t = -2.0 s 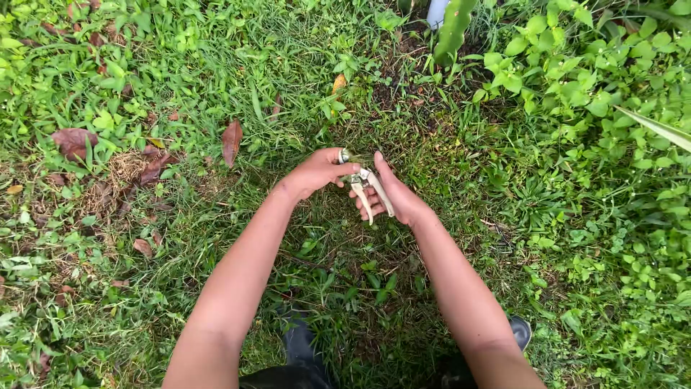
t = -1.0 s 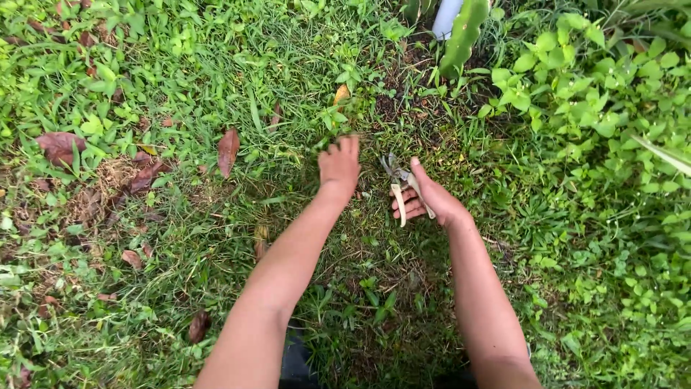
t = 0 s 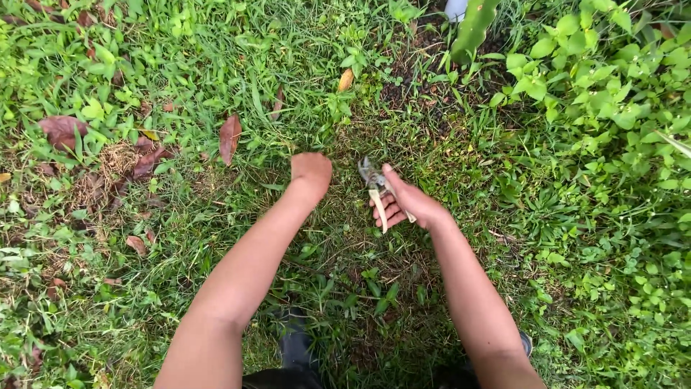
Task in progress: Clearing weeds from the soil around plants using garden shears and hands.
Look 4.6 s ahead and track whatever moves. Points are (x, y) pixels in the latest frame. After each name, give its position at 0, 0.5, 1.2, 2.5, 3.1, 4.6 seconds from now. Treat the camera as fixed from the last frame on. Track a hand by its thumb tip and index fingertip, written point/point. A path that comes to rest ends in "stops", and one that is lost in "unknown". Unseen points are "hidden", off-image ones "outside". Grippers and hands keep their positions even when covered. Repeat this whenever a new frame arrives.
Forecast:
cream-handled garden shears: (377, 185) (344, 177) (335, 191) (346, 197) (349, 176) (327, 174)
bunch of grass and weeds: (322, 153) (323, 158) (319, 160) (316, 152) (311, 151) (304, 149)
left hand: (320, 180)/(310, 175) (309, 166)/(317, 166) (307, 169)/(314, 168) (303, 159)/(309, 157) (299, 160)/(304, 155) (297, 159)/(298, 153)
right hand: (389, 166)/(372, 203) (345, 154)/(338, 189) (339, 171)/(336, 206) (352, 171)/(343, 209) (353, 149)/(343, 187) (329, 143)/(319, 177)

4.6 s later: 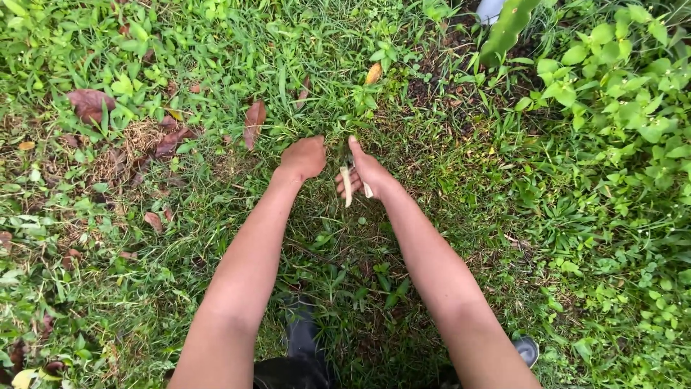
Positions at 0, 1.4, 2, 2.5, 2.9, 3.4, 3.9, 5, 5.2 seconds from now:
cream-handled garden shears: (348, 169) (363, 172) (378, 183) (400, 179) (400, 180) (428, 179) (468, 179) (391, 160) (386, 156)
bunch of grass and weeds: (327, 142) (308, 141) (260, 101) hidden hidden hidden hidden hidden hidden
left hand: (319, 151)/(320, 145) (303, 147)/(299, 139) (325, 122)/(321, 97) (404, 173)/(406, 170) (396, 162)/(392, 163) (338, 129)/(336, 102) (294, 117)/(277, 72) (348, 131)/(346, 123) (349, 132)/(349, 127)
right hand: (354, 138)/(339, 171) (346, 133)/(361, 171) (387, 166)/(371, 206) (417, 166)/(387, 195) (427, 161)/(389, 192) (455, 166)/(417, 193) (493, 163)/(454, 189) (406, 139)/(386, 170) (394, 132)/(381, 170)

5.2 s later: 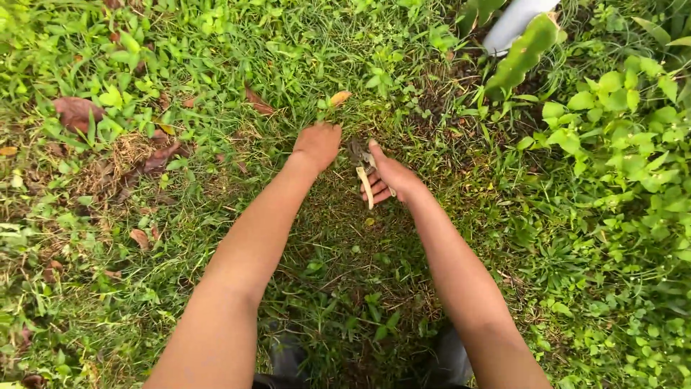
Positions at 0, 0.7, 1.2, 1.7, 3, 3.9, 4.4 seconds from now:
cream-handled garden shears: (365, 164) (365, 151) (365, 167) (365, 169) (359, 137) (352, 133) (286, 214)
narrow reddish-brown leaf: (259, 103) (259, 103) (259, 103) (259, 103) (259, 103) (259, 103) (264, 89)
bunch of grass and weeds: (339, 123) (340, 121) (340, 122) (342, 122) (331, 118) (303, 130) hidden
left hand: (330, 140)/(331, 135) (331, 142)/(336, 133) (328, 143)/(338, 132) (329, 141)/(337, 133) (322, 132)/(325, 129) (292, 141)/(295, 137) (306, 114)/(308, 88)
right hand: (373, 142)/(359, 178) (368, 125)/(361, 164) (372, 141)/(367, 184) (375, 144)/(366, 186) (365, 110)/(358, 154) (354, 105)/(352, 142) (267, 223)/(306, 231)

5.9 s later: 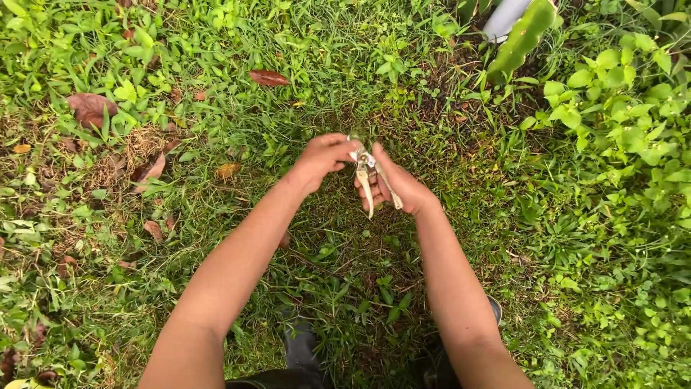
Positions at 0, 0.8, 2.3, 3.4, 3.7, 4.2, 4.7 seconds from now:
cream-handled garden shears: (365, 165) (381, 175) (357, 163) (350, 166) (334, 156) (364, 189) (385, 161)
bunch of grass and weeds: hidden (328, 120) (319, 124) (315, 130) (313, 127) (256, 164) hidden
left hand: (357, 145)/(356, 149) (339, 147)/(325, 133) (314, 154)/(315, 125) (302, 148)/(307, 138) (304, 146)/(308, 141) (241, 176)/(235, 166) (376, 160)/(378, 137)
right hand: (380, 143)/(357, 179) (391, 151)/(374, 189) (356, 133)/(354, 178) (342, 131)/(353, 175) (326, 120)/(333, 154) (356, 168)/(374, 204) (398, 142)/(377, 182)

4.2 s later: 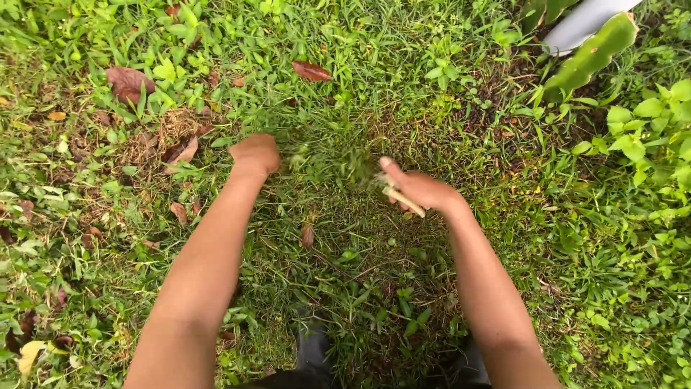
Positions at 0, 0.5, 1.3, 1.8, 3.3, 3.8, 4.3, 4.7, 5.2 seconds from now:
cream-handled garden shears: (390, 187) (417, 161) (421, 173) (390, 191) (384, 195) (377, 205) (367, 208) (356, 193) (357, 185)
left hand: (267, 159)/(262, 148) (408, 160)/(413, 136) (309, 135)/(302, 100) (345, 159)/(342, 157) (339, 169)/(344, 163) (336, 168)/(342, 163) (337, 168)/(340, 163) (337, 166)/(338, 167) (341, 163)/(342, 165)
right hand: (386, 165)/(398, 203) (435, 144)/(405, 181) (435, 159)/(413, 196) (406, 170)/(385, 208) (391, 176)/(378, 210) (391, 183)/(365, 219) (376, 180)/(357, 215) (367, 166)/(347, 200) (371, 156)/(349, 190)

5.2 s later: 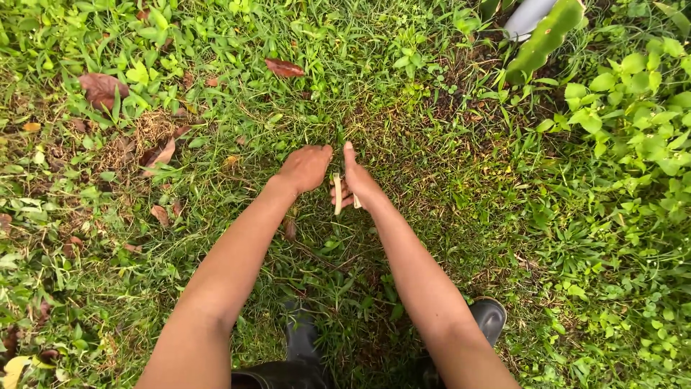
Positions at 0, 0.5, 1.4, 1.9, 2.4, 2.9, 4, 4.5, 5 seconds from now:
cream-handled garden shears: (340, 178) (339, 170) (362, 179) (385, 149) (381, 147) (380, 163) (349, 182) (347, 192) (346, 196)
bunch of grass and weeds: (331, 147) (313, 142) (292, 122) (171, 198) hidden hidden hidden hidden hidden
left hand: (321, 157)/(323, 158) (301, 156)/(302, 155) (331, 146)/(337, 124) (169, 235)/(165, 206) (296, 250)/(303, 219) (248, 191)/(247, 179) (342, 173)/(339, 175) (335, 179)/(333, 185) (340, 181)/(337, 184)
right hand: (351, 148)/(333, 184) (344, 135)/(331, 176) (369, 162)/(355, 196) (401, 135)/(370, 166) (385, 140)/(365, 165) (400, 140)/(363, 165) (366, 158)/(342, 197) (360, 169)/(346, 209) (357, 179)/(344, 203)

